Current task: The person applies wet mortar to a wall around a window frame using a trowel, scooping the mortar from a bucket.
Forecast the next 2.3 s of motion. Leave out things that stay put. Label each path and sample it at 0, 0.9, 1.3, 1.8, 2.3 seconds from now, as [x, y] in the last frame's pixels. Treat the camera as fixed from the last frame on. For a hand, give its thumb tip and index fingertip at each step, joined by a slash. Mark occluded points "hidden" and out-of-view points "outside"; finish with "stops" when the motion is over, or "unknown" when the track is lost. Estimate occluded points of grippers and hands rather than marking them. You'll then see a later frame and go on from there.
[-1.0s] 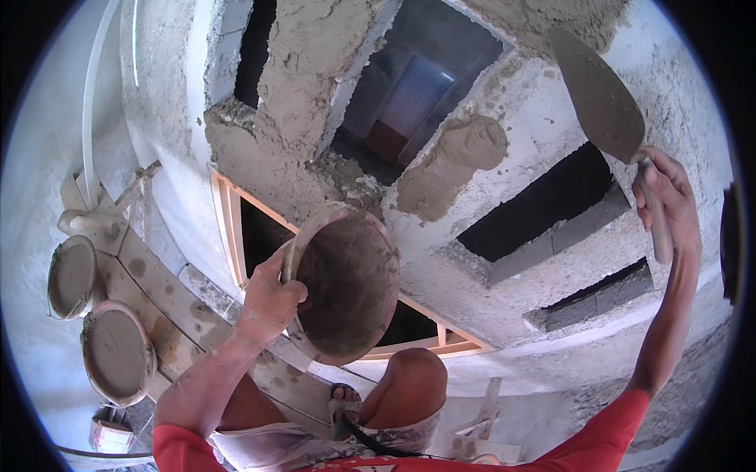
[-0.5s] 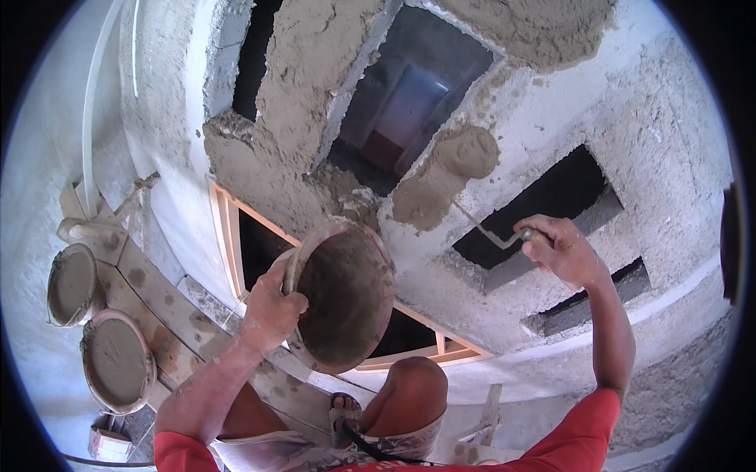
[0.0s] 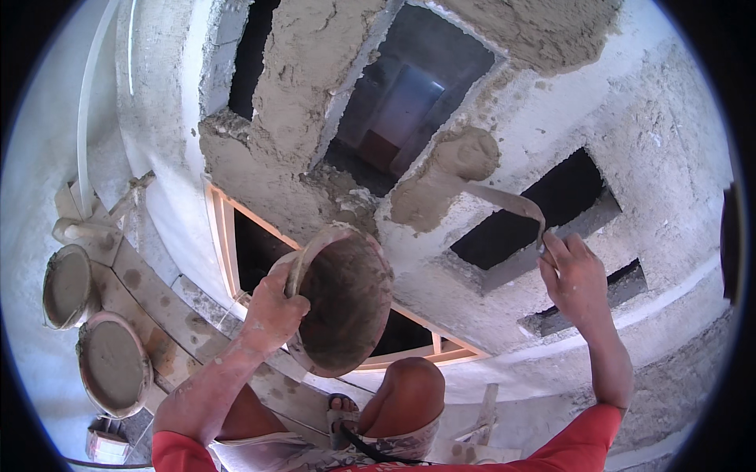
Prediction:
metal trowel: [510, 204] [531, 153] [583, 165] [495, 167] [544, 133]
mortar-stained bucket: [334, 301] [341, 310] [332, 318] stops
left hand: [299, 303]/[305, 265] [307, 310]/[313, 269] [300, 317]/[303, 281] [305, 313]/[307, 277] [311, 315]/[315, 282]
right hand: [546, 261]/[549, 237] [572, 203]/[574, 199] [602, 229]/[605, 217] [523, 230]/[532, 212] [582, 184]/[585, 174]

